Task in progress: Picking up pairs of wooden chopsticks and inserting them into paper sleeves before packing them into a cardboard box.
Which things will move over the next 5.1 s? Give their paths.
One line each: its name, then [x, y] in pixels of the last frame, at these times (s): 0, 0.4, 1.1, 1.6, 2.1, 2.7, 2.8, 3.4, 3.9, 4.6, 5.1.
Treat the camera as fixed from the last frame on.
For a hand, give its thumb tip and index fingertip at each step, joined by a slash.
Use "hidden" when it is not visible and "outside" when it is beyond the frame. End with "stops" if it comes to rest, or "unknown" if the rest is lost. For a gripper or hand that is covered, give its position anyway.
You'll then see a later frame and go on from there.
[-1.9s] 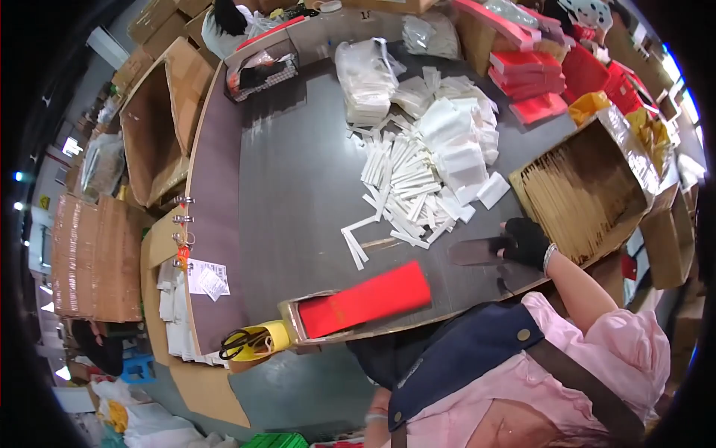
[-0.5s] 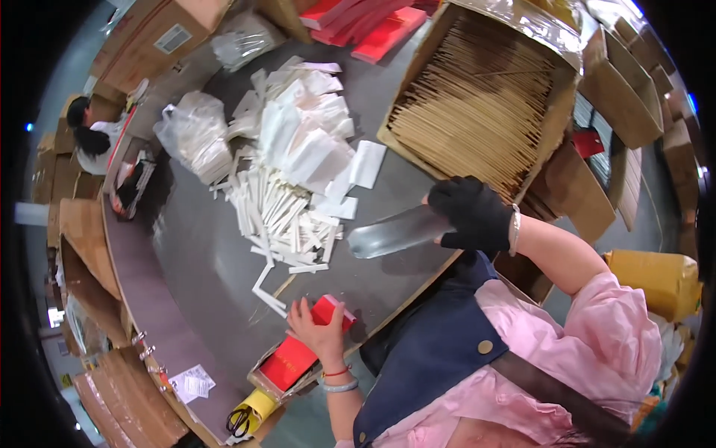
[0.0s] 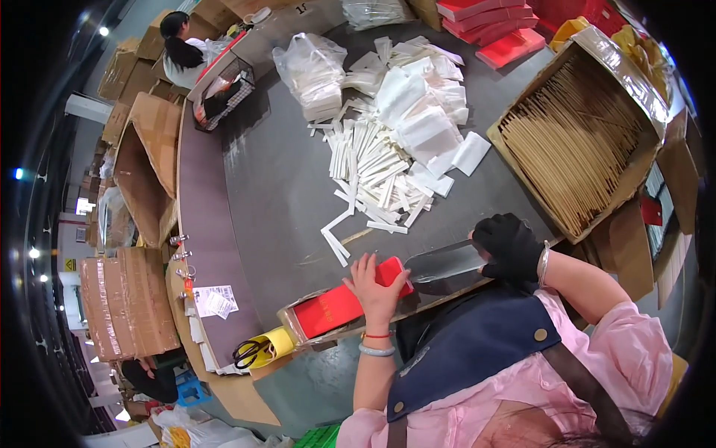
red paper sleeve: [349, 301] [350, 298] [350, 298] [350, 298] [350, 298] [350, 298] [350, 298] [351, 292] [359, 293] stops
pair of wooden chopsticks: hidden hidden hidden hidden hidden [494, 155] [508, 182] [447, 257] [450, 250] [455, 216] [459, 210]
folded white napkin: hidden hidden hidden [457, 200] [458, 204] [442, 257] [444, 257] [440, 259] [440, 259] [454, 248] [457, 246]
left hand: [407, 274]/[374, 257] [366, 259]/[348, 254] [337, 246]/[329, 241] [449, 219]/[443, 214] [456, 229]/[448, 216] [426, 272]/[426, 266] [426, 272]/[426, 266] [415, 296]/[403, 262] [424, 288]/[413, 256] [434, 261]/[433, 256] [435, 262]/[435, 255]
right hand: [484, 270]/[474, 238] [437, 227]/[422, 194] [445, 200]/[442, 158] [577, 169]/[585, 157] [574, 172]/[578, 165] [515, 185]/[513, 180] [498, 203]/[495, 197] [477, 251]/[472, 245] [488, 238]/[486, 233] [505, 225]/[502, 221] [509, 224]/[506, 219]

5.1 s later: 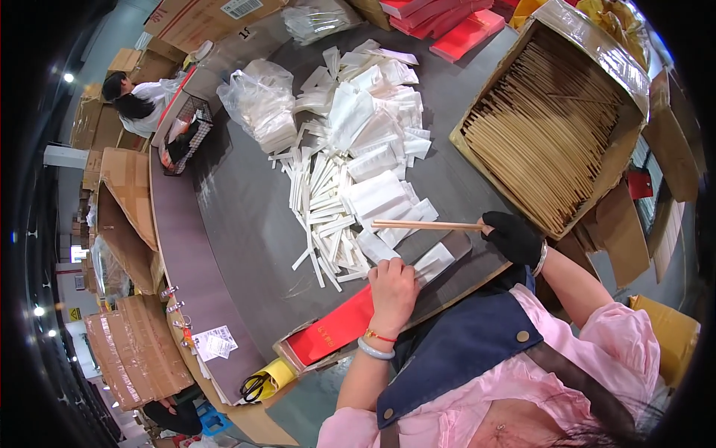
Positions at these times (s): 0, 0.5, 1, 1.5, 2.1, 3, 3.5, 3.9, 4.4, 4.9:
clear plastic guide strip: [449, 253] [449, 253] [449, 253] [449, 253] [449, 253] [449, 253] [434, 244] [431, 244] [430, 269] [433, 271]
red paper sleeve: [339, 325] [339, 325] [339, 325] [339, 325] [339, 325] [346, 323] [336, 320] [289, 299] [272, 308] [272, 308]
red paper sleeve: hidden hidden hidden hidden hidden hidden hidden [349, 322] [332, 329] [332, 331]
left hand: [413, 281]/[411, 275] [400, 269]/[397, 267] [415, 282]/[412, 275] [413, 281]/[411, 277] [387, 262]/[385, 261] [413, 298]/[398, 265] [401, 287]/[412, 274] [331, 295]/[330, 286] [390, 299]/[351, 287] [389, 302]/[348, 289]
right hand: [484, 231]/[481, 226] [486, 228]/[483, 225] [486, 228]/[483, 225] [488, 228]/[485, 227] [487, 231]/[483, 227] [422, 283]/[412, 270] [430, 275]/[411, 251] [448, 263]/[434, 227] [446, 284]/[430, 251] [442, 295]/[426, 260]

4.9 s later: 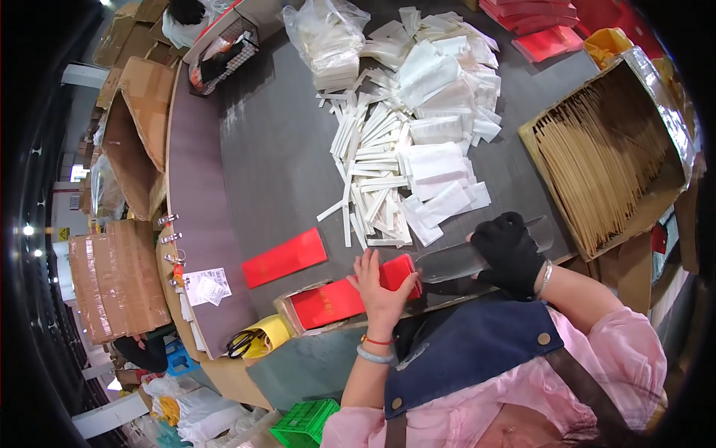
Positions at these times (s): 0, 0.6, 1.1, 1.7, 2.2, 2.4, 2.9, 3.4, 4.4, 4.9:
clear plastic guide strip: [470, 256] [448, 261] [448, 261] [448, 261] [448, 261] [448, 261] [458, 252] [474, 246] [463, 252] [463, 252]
red paper sleeve: [347, 296] [345, 297] [345, 297] [345, 297] [354, 294] [358, 292] [360, 291] [287, 260] stops
pair of wooden chopsticks: hidden hidden hidden [531, 197] [452, 257] [446, 261] hidden hidden hidden hidden
folded white napkin: hidden [438, 206] [440, 201] [460, 256] [447, 263] [448, 267] hidden hidden hidden hidden
left hand: [414, 277]/[374, 253] [402, 228]/[388, 222] [424, 219]/[419, 214] [441, 275]/[442, 252] [432, 291]/[424, 255] [436, 285]/[429, 250] [430, 279]/[442, 253] [403, 268]/[374, 248] [364, 239]/[359, 238] [435, 211]/[431, 199]
right hand: [475, 283]/[469, 243] [503, 228]/[505, 198] [604, 176]/[608, 168] [518, 225]/[513, 218] [485, 248]/[485, 241] [455, 267]/[457, 257] [451, 273]/[452, 238] [481, 268]/[483, 226] [562, 193]/[571, 170] [603, 183]/[607, 173]

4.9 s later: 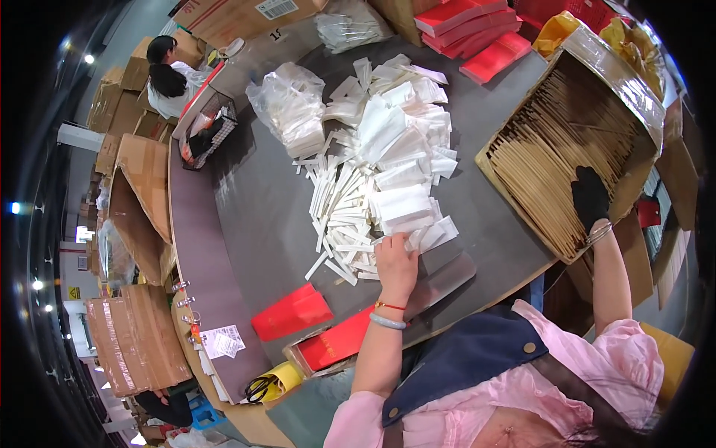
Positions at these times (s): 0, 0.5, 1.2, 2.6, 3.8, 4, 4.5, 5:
clear plastic guide strip: [439, 284] [439, 284] [439, 284] [422, 295] [446, 275] stops
red paper sleeve: [339, 339] [339, 339] [343, 331] [277, 290] stops
pair of wooden chopsticks: hidden hidden hidden hidden hidden [573, 140] [435, 282] hidden
folded white napkin: [427, 235] [434, 286] hidden hidden hidden hidden hidden hidden
folded white napkin: hidden hidden hidden [430, 237] [435, 284] [434, 285] [432, 291] [429, 293]
left hand: [413, 250]/[407, 240] [424, 306]/[414, 288] [420, 302]/[411, 276] [330, 266]/[327, 270] [419, 297]/[416, 295] [419, 298]/[416, 294] [409, 326]/[390, 299] [424, 311]/[411, 281]
right hand: [575, 180]/[578, 168] [494, 253]/[486, 247] [428, 299]/[422, 276] [455, 271]/[449, 246] [581, 179]/[584, 168] [583, 172]/[587, 162] [481, 269]/[469, 263] [435, 296]/[428, 285]

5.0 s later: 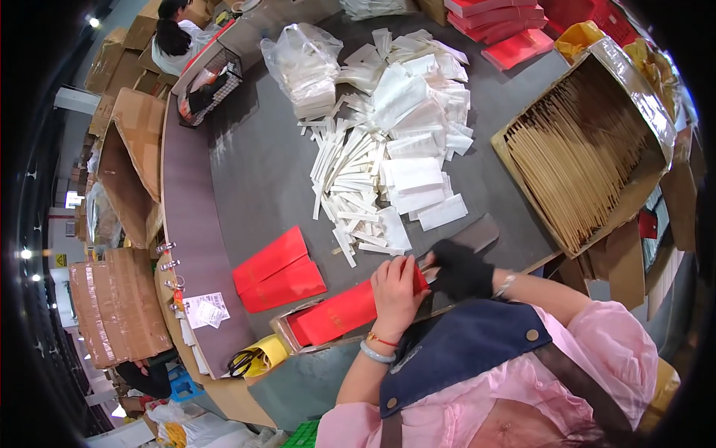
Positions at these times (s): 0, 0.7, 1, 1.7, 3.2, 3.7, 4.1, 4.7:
clear plastic guide strip: [472, 239] [456, 240] [457, 243] [457, 253] [484, 250] stops
red paper sleeve: [354, 307] [306, 278] [287, 300] [288, 282] stops
folded white napkin: [442, 212] [442, 212] [442, 212] [442, 212] [442, 212] [438, 212] [441, 217] [437, 264]
left hand: [422, 292]/[412, 259] [323, 289]/[307, 266] [309, 312]/[272, 290] [364, 289]/[347, 283] [332, 263]/[327, 264] [424, 230]/[417, 213] [427, 231]/[419, 216] [414, 283]/[415, 262]
right hand: [436, 276]/[430, 264] [476, 260]/[475, 225] [472, 264]/[472, 229] [470, 275]/[468, 238] [575, 146]/[586, 136] [580, 174]/[590, 158] [586, 184]/[586, 178] [492, 244]/[482, 235]

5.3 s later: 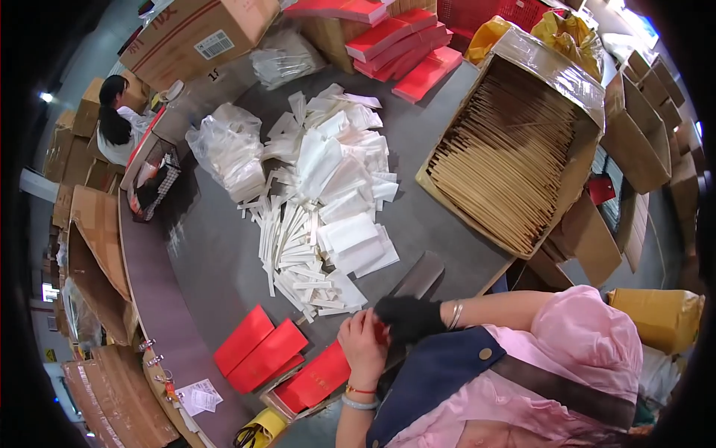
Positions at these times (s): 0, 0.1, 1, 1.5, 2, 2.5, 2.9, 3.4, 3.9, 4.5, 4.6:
clear plastic guide strip: [418, 280] [410, 284] [386, 316] [392, 306] [392, 306] [392, 306] [392, 306] [392, 306] [392, 306] [398, 284] [395, 292]
red paper sleeve: [322, 371] [321, 373] [242, 341] stops
red paper sleeve: hidden hidden [302, 375] [304, 373] [304, 373] [304, 373] [304, 373] [304, 373] [318, 369] [285, 334] [260, 361]
pair of wooden chopsticks: hidden hidden hidden hidden hidden [496, 145] [401, 290] [400, 290] [403, 300] hidden hidden
folded white napkin: hidden hidden hidden [350, 232] [355, 232] [373, 266] [401, 310] [399, 310] [390, 323] hidden hidden
left hand: [390, 335]/[371, 310] [382, 337]/[375, 311] [370, 338]/[327, 330] [316, 287]/[309, 283] [341, 243]/[337, 242] [360, 278]/[357, 276] [382, 324]/[377, 318] [385, 325]/[376, 321] [389, 343]/[365, 317] [303, 343]/[299, 332] [316, 341]/[298, 329]
right hand: [392, 328]/[385, 311] [393, 332]/[380, 304] [422, 328]/[406, 296] [463, 221]/[460, 198] [522, 178]/[523, 168] [531, 177]/[531, 163] [443, 273]/[431, 266] [444, 266]/[431, 261] [428, 273]/[429, 269] [428, 296]/[417, 264] [425, 300]/[414, 267]

